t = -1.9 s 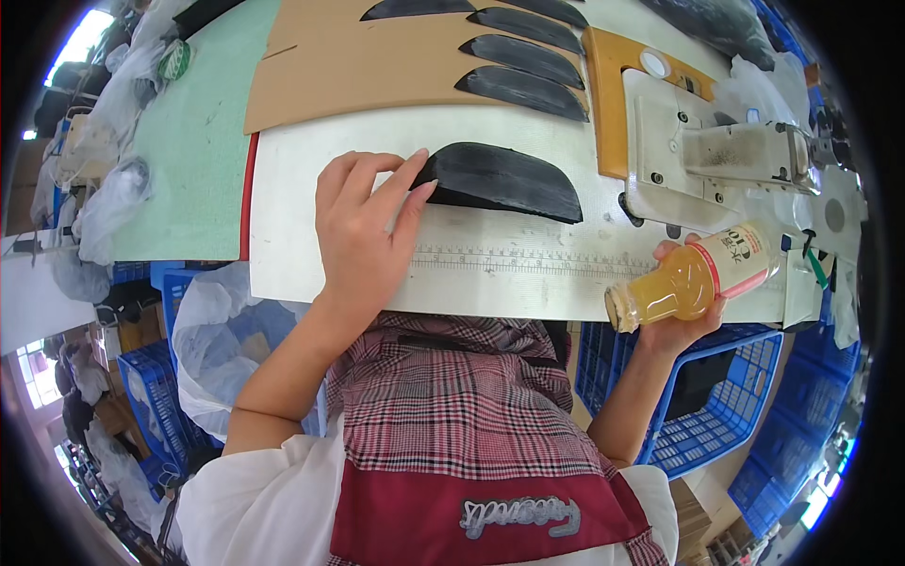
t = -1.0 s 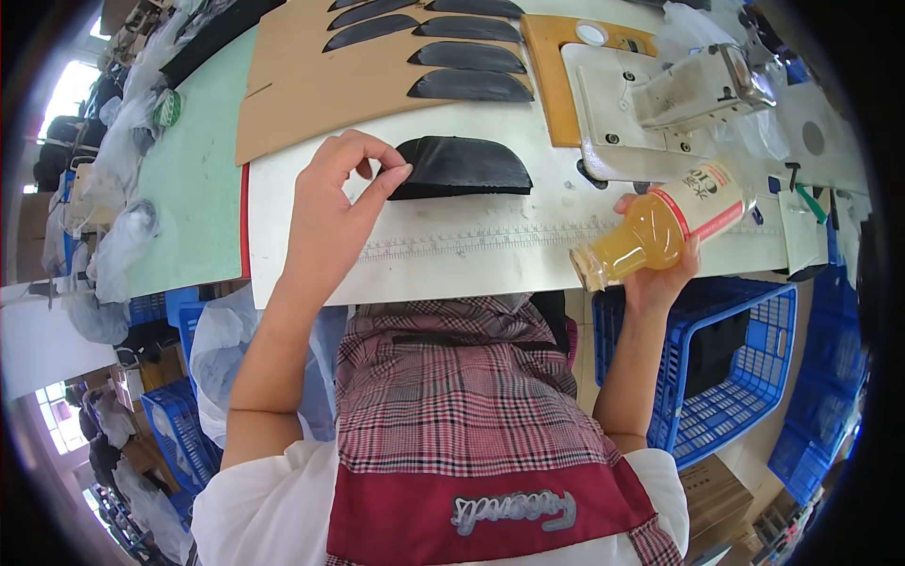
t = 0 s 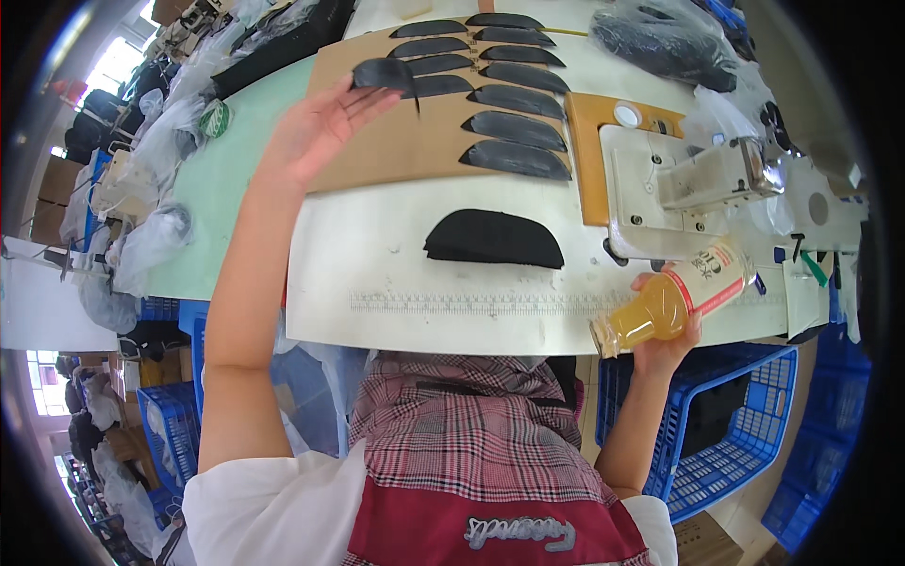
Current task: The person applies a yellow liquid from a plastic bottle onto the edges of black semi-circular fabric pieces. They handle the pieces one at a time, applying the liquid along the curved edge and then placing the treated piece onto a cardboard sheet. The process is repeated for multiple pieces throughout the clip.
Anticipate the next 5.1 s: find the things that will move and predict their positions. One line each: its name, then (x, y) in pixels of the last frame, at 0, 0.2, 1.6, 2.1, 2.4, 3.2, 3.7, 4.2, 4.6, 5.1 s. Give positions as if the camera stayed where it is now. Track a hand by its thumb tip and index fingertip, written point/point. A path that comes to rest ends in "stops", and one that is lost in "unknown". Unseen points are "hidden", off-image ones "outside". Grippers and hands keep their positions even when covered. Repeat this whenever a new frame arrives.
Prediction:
plastic bottle of yellow liquid: (676, 296) (680, 296) (519, 156) (577, 194) (688, 221) (602, 162) (640, 209) (719, 259) (670, 288) (661, 294)
black semi-circular fabric piece: (386, 76) (418, 67) (423, 114) stops
left hand: (350, 75)/(381, 70) (383, 70)/(410, 65) (451, 236)/(452, 229) (452, 233)/(454, 229) (450, 233)/(452, 229) (453, 236)/(458, 229) (450, 232)/(454, 229) (453, 231)/(459, 225) (442, 258)/(445, 219) (444, 257)/(450, 225)
right hand: (701, 319)/(674, 264) (701, 319)/(676, 267) (446, 225)/(485, 177) (511, 267)/(529, 200) (635, 263)/(671, 226) (525, 231)/(564, 184) (560, 244)/(601, 205) (671, 276)/(701, 249) (707, 292)/(669, 255) (702, 302)/(658, 258)

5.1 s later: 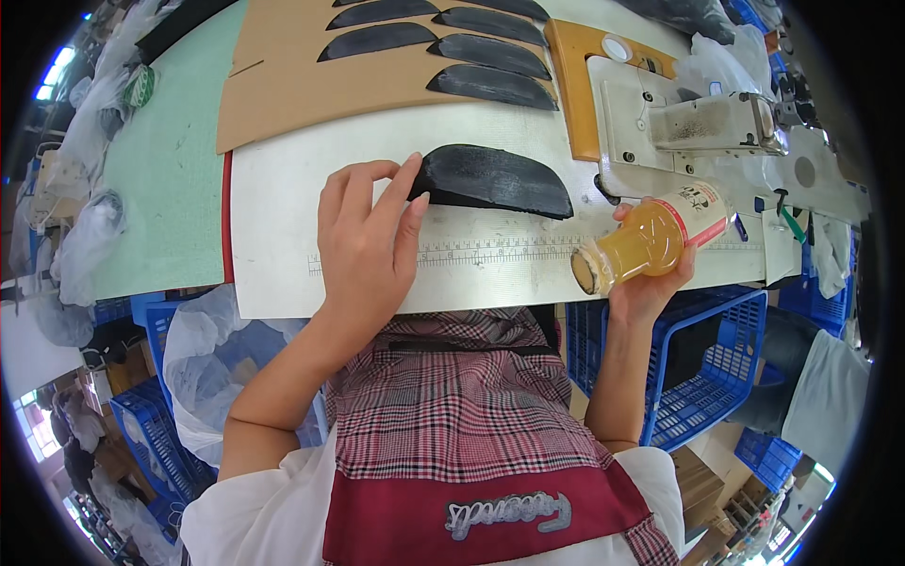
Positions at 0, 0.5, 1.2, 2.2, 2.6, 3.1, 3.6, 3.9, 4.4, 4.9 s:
black semi-circular fabric piece: (495, 178) (495, 178) (498, 178) (498, 178) (498, 177) (496, 177) (493, 177) (491, 175) (494, 170) (487, 162)
left hand: (415, 200)/(419, 162) (414, 185)/(421, 163) (439, 166)/(435, 150) (417, 168)/(427, 163) (418, 162)/(423, 171) (419, 161)/(421, 169) (414, 173)/(413, 162) (406, 180)/(407, 167) (436, 156)/(421, 158) (430, 137)/(408, 136)
right hand: (699, 249)/(649, 199) (700, 244)/(653, 198) (704, 251)/(658, 197) (707, 251)/(671, 197) (707, 254)/(665, 198) (705, 255)/(662, 197) (706, 255)/(662, 197) (707, 258)/(662, 198) (701, 249)/(650, 195) (691, 257)/(635, 209)

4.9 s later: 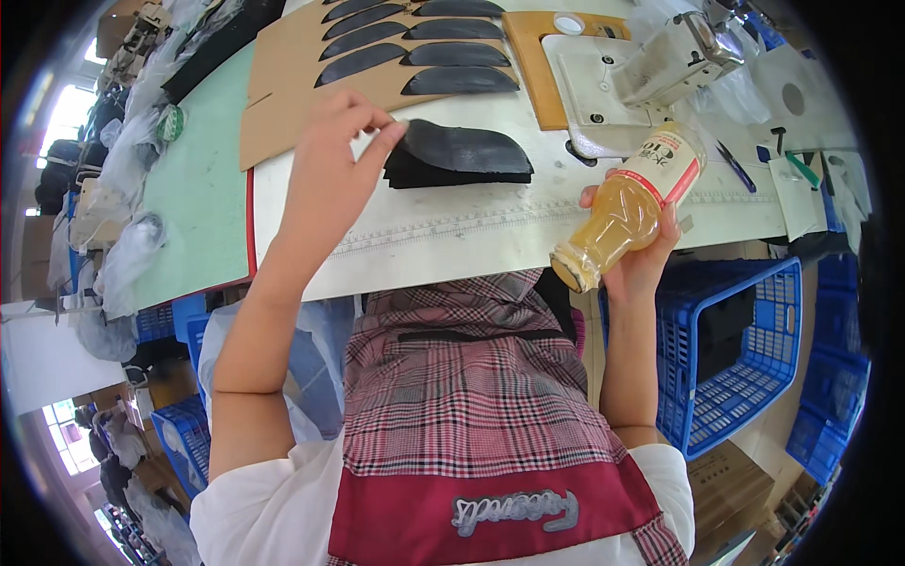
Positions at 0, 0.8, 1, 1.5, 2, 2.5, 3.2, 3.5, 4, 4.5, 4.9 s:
plastic bottle of yellow liquid: (635, 202) (645, 218) (641, 225) (623, 214) (584, 200) (497, 190) (498, 192) (501, 194) stops
black semi-circular fabric piece: (461, 147) (469, 148) (470, 118) (431, 62) (444, 126) (355, 52) (357, 61) (365, 90) (368, 116) (382, 115) (384, 117)
black semi-circular fabric piece: hidden hidden (451, 167) (385, 100) (417, 164) (427, 136) (422, 152) (426, 153) stops
left hand: (398, 129)/(383, 133) (402, 153)/(403, 147) (412, 91)/(439, 104) (363, 25)/(391, 36) (393, 115)/(411, 129) (328, 58)/(368, 62) (312, 66)/(340, 59) (310, 94)/(330, 101) (352, 144)/(324, 121) (331, 165)/(344, 142) (332, 163)/(343, 141)
right hand: (681, 204)/(615, 169) (689, 213)/(632, 175) (693, 224)/(631, 177) (671, 216)/(599, 170) (639, 201)/(546, 166) (511, 178)/(474, 153) (515, 188)/(479, 158) (523, 190)/(485, 157) (520, 185)/(483, 153) (521, 186)/(480, 158) (526, 188)/(488, 157)

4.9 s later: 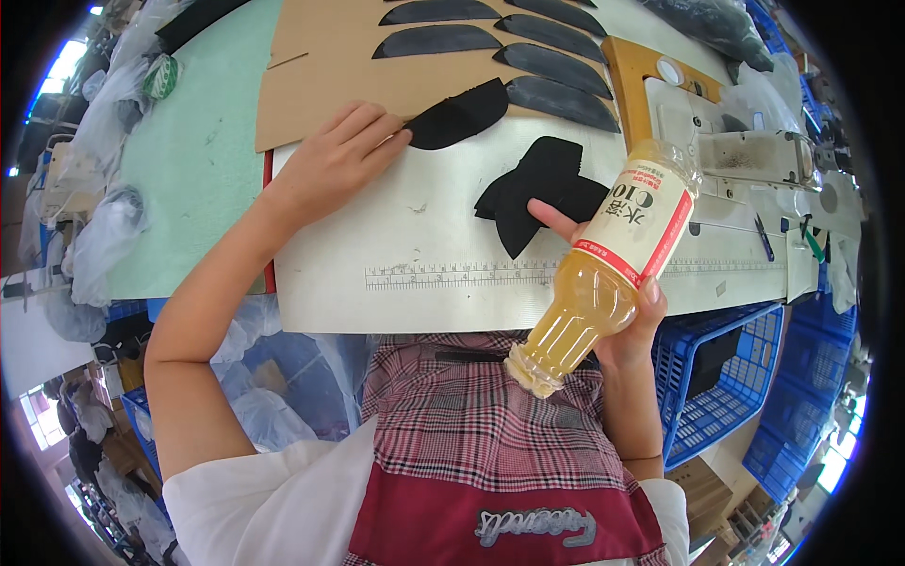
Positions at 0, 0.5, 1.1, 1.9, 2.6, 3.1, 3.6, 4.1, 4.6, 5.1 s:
plastic bottle of yellow liquid: (612, 265) (611, 265) (613, 266) (611, 266) (612, 267) (606, 255) (713, 276) (702, 277) (687, 269) (720, 267)
black semi-circular fabric piece: (457, 116) (459, 113) (438, 29) (438, 64) stops
black semi-circular fabric piece: (536, 192) (538, 191) (541, 192) (546, 192) (539, 189) (517, 153) (559, 178) (568, 187) (557, 186) (559, 190)
stack of black fabric pieces: (544, 201) (544, 201) (544, 201) (544, 201) (544, 201) (544, 201) (563, 195) (572, 200) (560, 197) (559, 203)
left hand: (378, 157)/(399, 134) (392, 135)/(401, 121) (390, 14)/(431, 29) (370, 53)/(399, 56) (423, 156)/(419, 142) (501, 143)/(494, 130) (563, 161)/(559, 153) (553, 188)/(546, 176) (499, 179)/(482, 188) (500, 186)/(485, 190)
right hand: (658, 281)/(583, 202) (657, 283)/(580, 208) (656, 287)/(580, 210) (654, 286)/(583, 213) (662, 279)/(577, 211) (648, 252)/(565, 207) (765, 279)/(704, 223) (758, 271)/(684, 211) (746, 264)/(667, 207) (766, 279)/(714, 217)

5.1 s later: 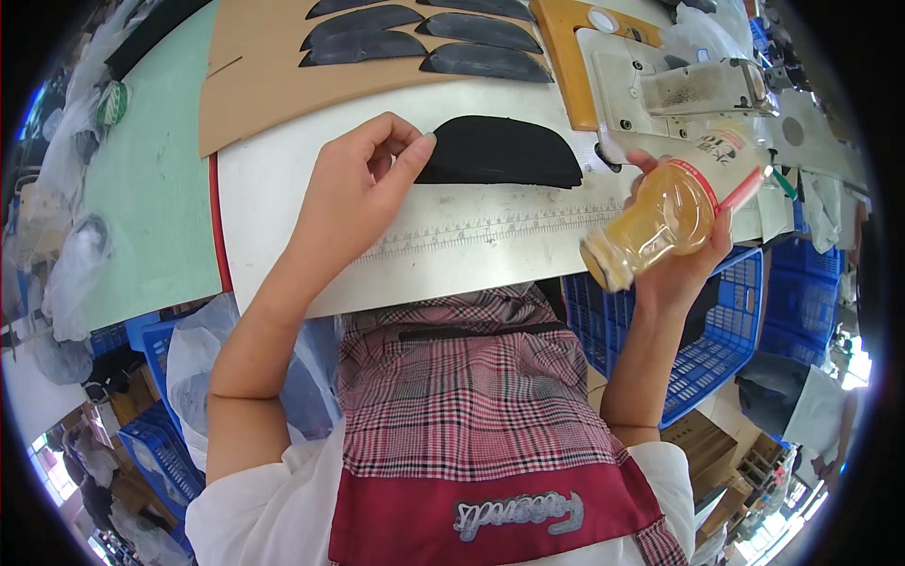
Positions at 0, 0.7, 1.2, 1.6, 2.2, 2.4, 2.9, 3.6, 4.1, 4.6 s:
plastic bottle of yellow liquid: (679, 202) (541, 61) (708, 151) (603, 48) (728, 162) (724, 143) (738, 207) (657, 178) (666, 187) (646, 163)
black semi-circular fabric piece: (499, 149) (499, 149) (499, 149) (499, 149) (499, 149) (499, 149) (499, 149) (479, 140) (495, 144) (235, 3)
left hand: (426, 150)/(413, 158) (437, 154)/(433, 157) (426, 153)/(418, 162) (426, 154)/(417, 160) (420, 155)/(412, 164) (417, 153)/(406, 164) (421, 148)/(405, 151) (411, 150)/(405, 146) (436, 144)/(435, 144) (124, 35)/(180, 11)
right hand: (732, 208)/(663, 152) (447, 166)/(478, 95) (650, 176)/(682, 144) (508, 115)/(553, 56) (680, 170)/(703, 147) (660, 161)/(684, 136) (743, 212)/(733, 173) (677, 193)/(616, 148) (707, 199)/(635, 153) (696, 170)/(600, 123)

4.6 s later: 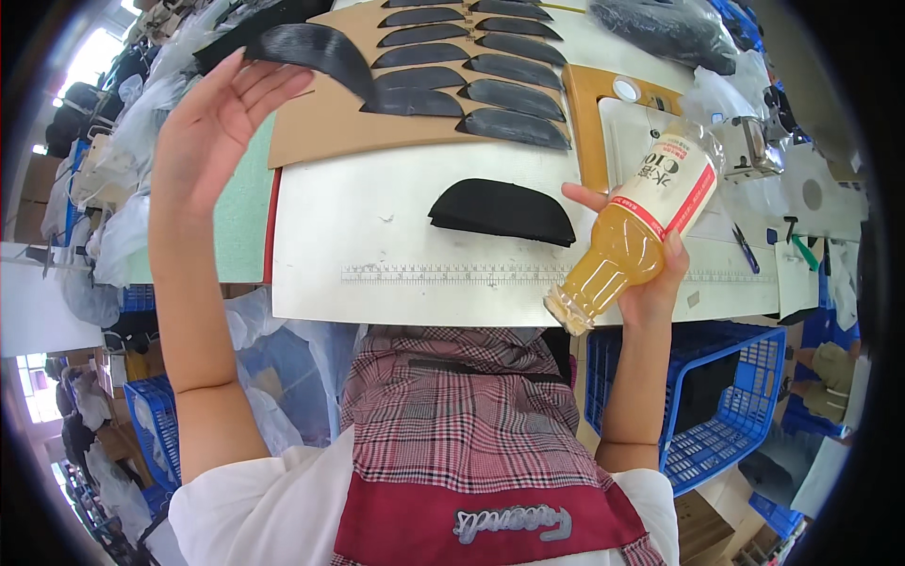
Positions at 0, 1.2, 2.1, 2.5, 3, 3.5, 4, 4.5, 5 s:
plastic bottle of yellow liquid: (641, 224) (638, 176) (655, 174) (516, 120) (692, 198) (535, 104) (709, 218) (716, 246) (667, 255)
black semi-circular fabric piece: (317, 51) (343, 20) hidden hidden hidden hidden hidden hidden hidden
left hand: (227, 54)/(273, 49) (301, 25)/(311, 30) (447, 206)/(449, 197) (457, 207)/(458, 197) (451, 204)/(457, 190) (455, 207)/(461, 193) (450, 204)/(455, 192) (450, 203)/(457, 192) (440, 220)/(441, 186)
right hand: (684, 229)/(606, 187) (678, 177)/(639, 146) (654, 173)/(650, 141) (441, 203)/(473, 153) (623, 232)/(661, 197) (463, 181)/(506, 138) (659, 225)/(689, 208) (683, 252)/(703, 225) (708, 261)/(668, 222)

